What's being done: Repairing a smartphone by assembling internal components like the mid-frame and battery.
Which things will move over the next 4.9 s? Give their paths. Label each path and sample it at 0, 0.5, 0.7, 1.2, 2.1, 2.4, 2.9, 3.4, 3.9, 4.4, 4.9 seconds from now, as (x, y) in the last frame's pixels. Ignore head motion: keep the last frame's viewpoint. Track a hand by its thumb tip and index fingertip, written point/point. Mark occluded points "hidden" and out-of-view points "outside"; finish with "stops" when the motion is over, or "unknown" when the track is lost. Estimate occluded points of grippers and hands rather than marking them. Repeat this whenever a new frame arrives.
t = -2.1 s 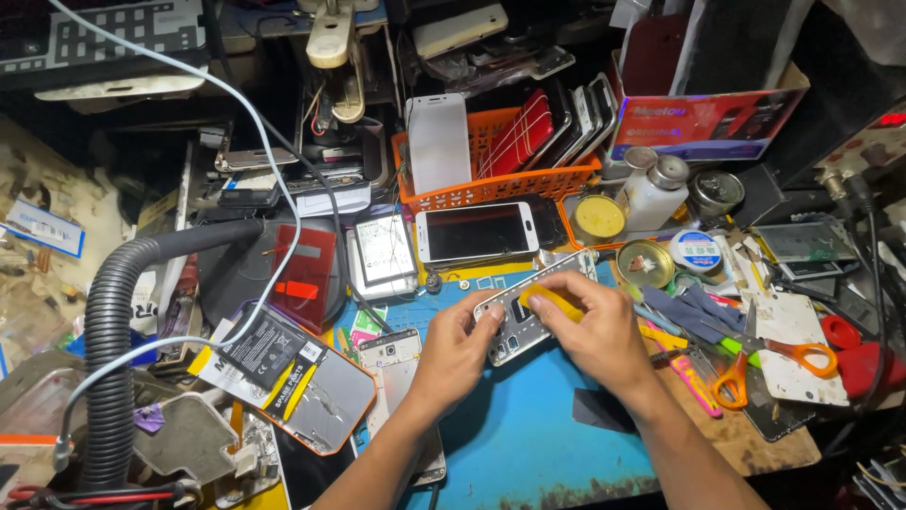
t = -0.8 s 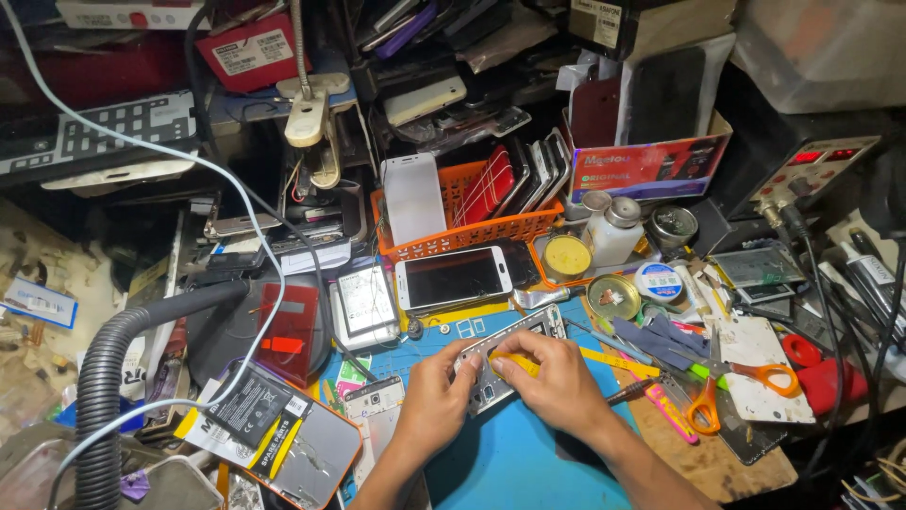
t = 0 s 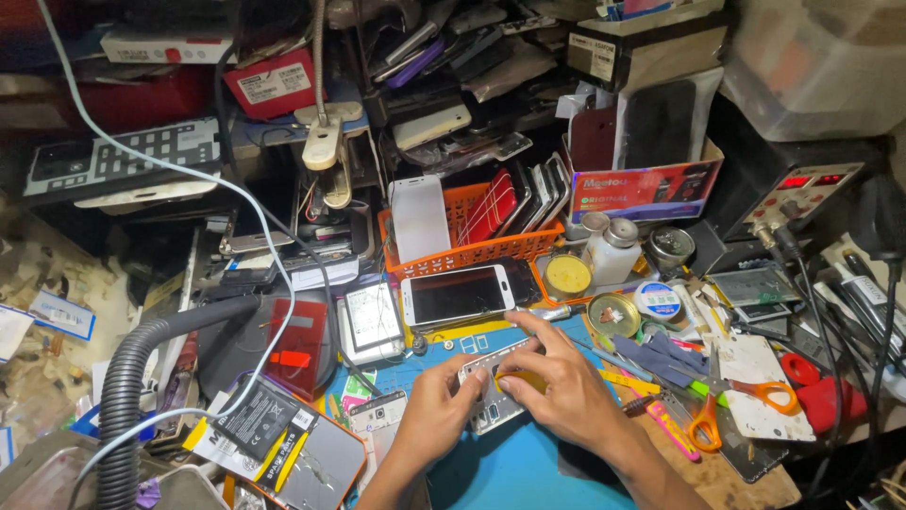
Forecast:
opened white smartphone with exposed mid-frame: (501, 384) (509, 367) (508, 368) (505, 373) (503, 376) (495, 375) stops
left hand: (483, 368)/(499, 369) (485, 372)/(496, 353) (485, 370)/(496, 363) (479, 368)/(484, 374) (480, 368)/(491, 352) (476, 354)/(482, 347) (469, 360)/(472, 387) (469, 360)/(469, 391) stops
right hand: (505, 381)/(503, 379) (505, 363)/(504, 355) (504, 361)/(504, 355) (499, 371)/(499, 368) (506, 374)/(500, 375) (495, 372)/(492, 368) (495, 363)/(493, 362) (496, 359)/(495, 354) (496, 362)/(494, 360) (499, 369)/(493, 365) (500, 379)/(496, 378)

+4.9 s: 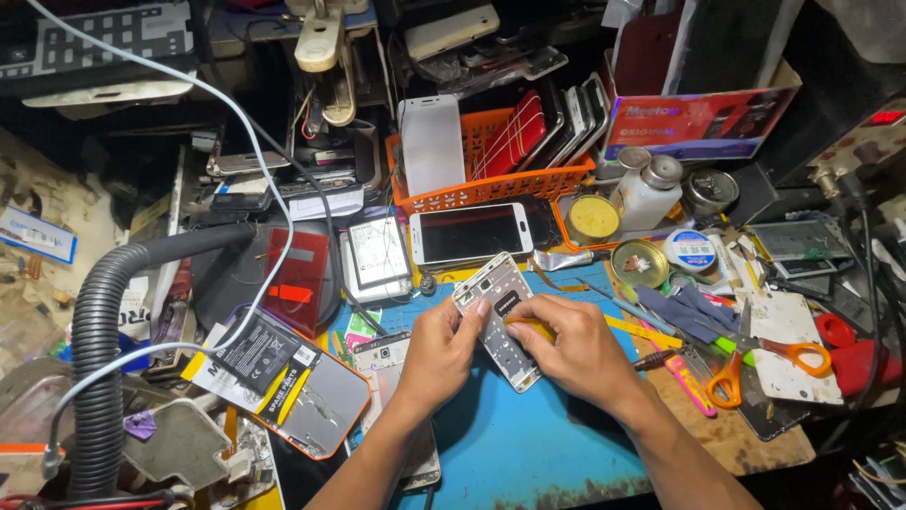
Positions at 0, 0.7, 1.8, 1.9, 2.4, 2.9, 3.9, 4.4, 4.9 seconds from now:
yellow plastic pry card: (531, 327) (533, 327) (563, 326) (562, 329) (553, 350) (572, 317) (536, 335) (540, 330) (538, 338)
right hand: (513, 325)/(509, 323) (514, 321)/(508, 317) (535, 348)/(530, 312) (532, 352)/(528, 323) (543, 377)/(526, 343) (535, 326)/(548, 285) (513, 333)/(512, 326) (514, 326)/(515, 319) (514, 340)/(514, 333)

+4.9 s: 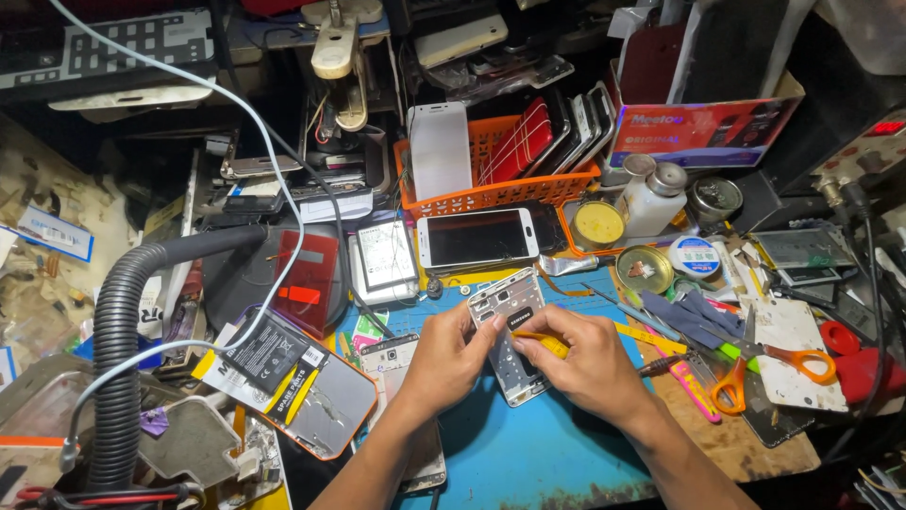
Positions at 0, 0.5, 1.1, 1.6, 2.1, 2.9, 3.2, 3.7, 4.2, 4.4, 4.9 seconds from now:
opened white smartphone with exposed mid-frame: (515, 334) (514, 336) (520, 350) (528, 350) (514, 328) (510, 324) stops
yellow plastic pry card: (544, 341) (545, 350) (608, 338) (556, 334) (540, 315) (541, 329) (542, 333) (549, 303) (544, 315) (552, 320) (534, 315)
left hand: (491, 318)/(485, 339) (498, 317)/(469, 344) (503, 321)/(484, 343) (517, 344)/(523, 324) (501, 320)/(507, 319) (498, 308)/(500, 327) (492, 312)/(495, 330) stops
right hand: (520, 343)/(520, 336) (522, 356)/(526, 352) (604, 332)/(590, 320) (542, 330)/(534, 321) (522, 310)/(520, 306) (518, 323)/(516, 321) (523, 328)/(519, 327) (547, 298)/(525, 274) (529, 315)/(520, 287) (537, 308)/(519, 300) (523, 313)/(521, 304)

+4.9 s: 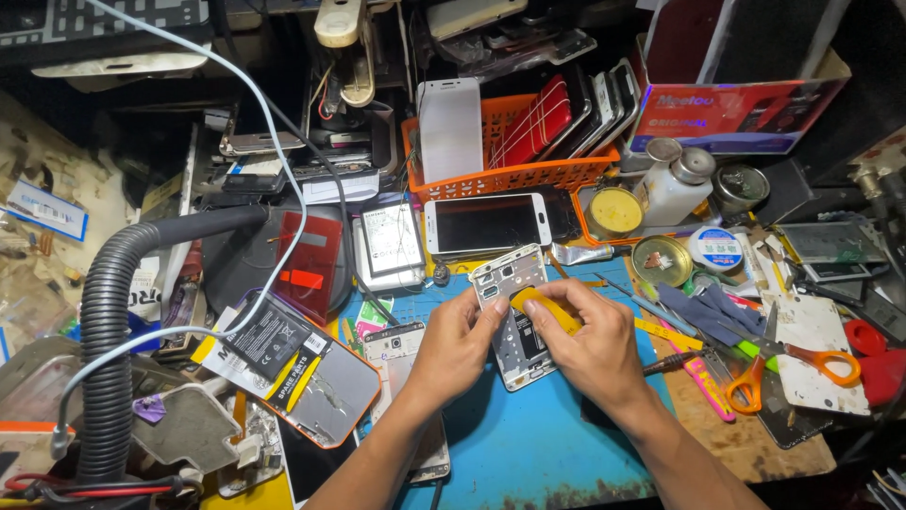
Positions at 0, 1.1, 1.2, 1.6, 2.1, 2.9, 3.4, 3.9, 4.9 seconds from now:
opened white smartphone with exposed mid-frame: (517, 317) (518, 317) (519, 318) (518, 313) (539, 279) (547, 291) (543, 281) (538, 284) (536, 286)
yellow plastic pry card: (546, 307) (554, 325) (553, 331) (551, 323) (566, 303) (569, 303) (558, 312) (552, 318) (563, 292)
left hand: (499, 301)/(503, 319) (495, 302)/(497, 322) (495, 300)/(498, 320) (505, 287)/(509, 294) (518, 314)/(518, 334) (520, 319)/(515, 347) (516, 310)/(510, 340) (510, 311)/(505, 339) (507, 312)/(500, 337)
right hand: (535, 305)/(534, 296) (531, 319)/(528, 319) (529, 327)/(525, 327) (534, 315)/(530, 309) (562, 284)/(567, 279) (555, 297)/(553, 299) (545, 304)/(542, 308) (533, 315)/(530, 314) (559, 292)/(565, 289)

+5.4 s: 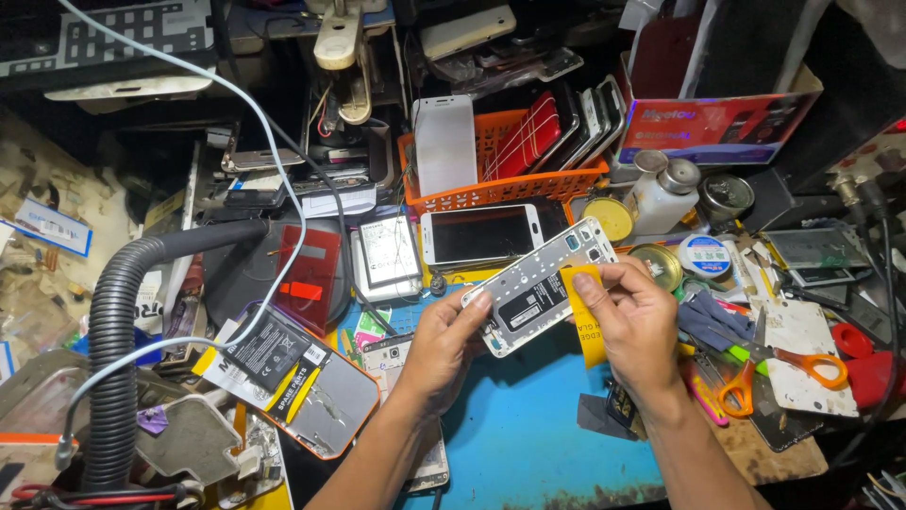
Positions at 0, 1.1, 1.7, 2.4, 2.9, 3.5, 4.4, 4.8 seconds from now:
opened white smartphone with exposed mid-frame: (542, 286) (546, 284) (546, 293) (545, 301) (535, 308) (532, 315) (537, 322) (536, 322)
yellow plastic pry card: (587, 312) (553, 348) (546, 342) (523, 327) (538, 335) (557, 318) (543, 339) (522, 312)
left hand: (491, 295)/(510, 290) (504, 310)/(520, 299) (497, 308)/(514, 305) (502, 312)/(517, 313) (499, 308)/(514, 313) (485, 298)/(503, 278) (494, 307)/(517, 290) (496, 305)/(520, 290)
right hand: (581, 276)/(585, 279) (535, 311)/(536, 319) (528, 313)/(530, 312) (520, 332)/(512, 334) (527, 335)/(531, 331) (541, 297)/(548, 296) (522, 311)/(523, 319) (518, 312)/(516, 311)

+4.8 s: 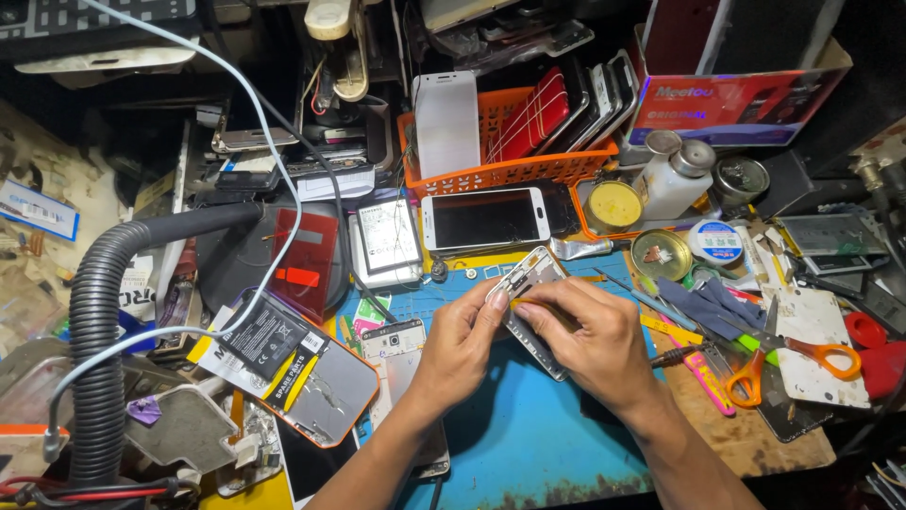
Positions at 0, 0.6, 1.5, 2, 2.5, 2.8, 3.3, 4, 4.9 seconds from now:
opened white smartphone with exposed mid-frame: (541, 312) (536, 312) (534, 312) (533, 312) (531, 313) (520, 299) (528, 298) (542, 326) (535, 325)
yellow plastic pry card: (527, 302) (526, 307) (543, 319) (536, 324) (552, 327) (562, 328) (552, 324) (551, 323) (550, 343)
left hand: (499, 294)/(524, 279) (495, 294)/(519, 283) (491, 290)/(515, 281) (492, 289)/(513, 280) (489, 288)/(511, 280) (468, 278)/(495, 269) (488, 299)/(501, 282) (513, 303)/(524, 266) (502, 298)/(516, 263)
right hand: (522, 302)/(520, 300) (521, 312)/(519, 307) (522, 314)/(522, 312) (529, 329)/(527, 326) (530, 340)/(528, 339) (532, 326)/(535, 320) (530, 313)/(534, 310) (529, 292)/(532, 290) (522, 324)/(525, 318)

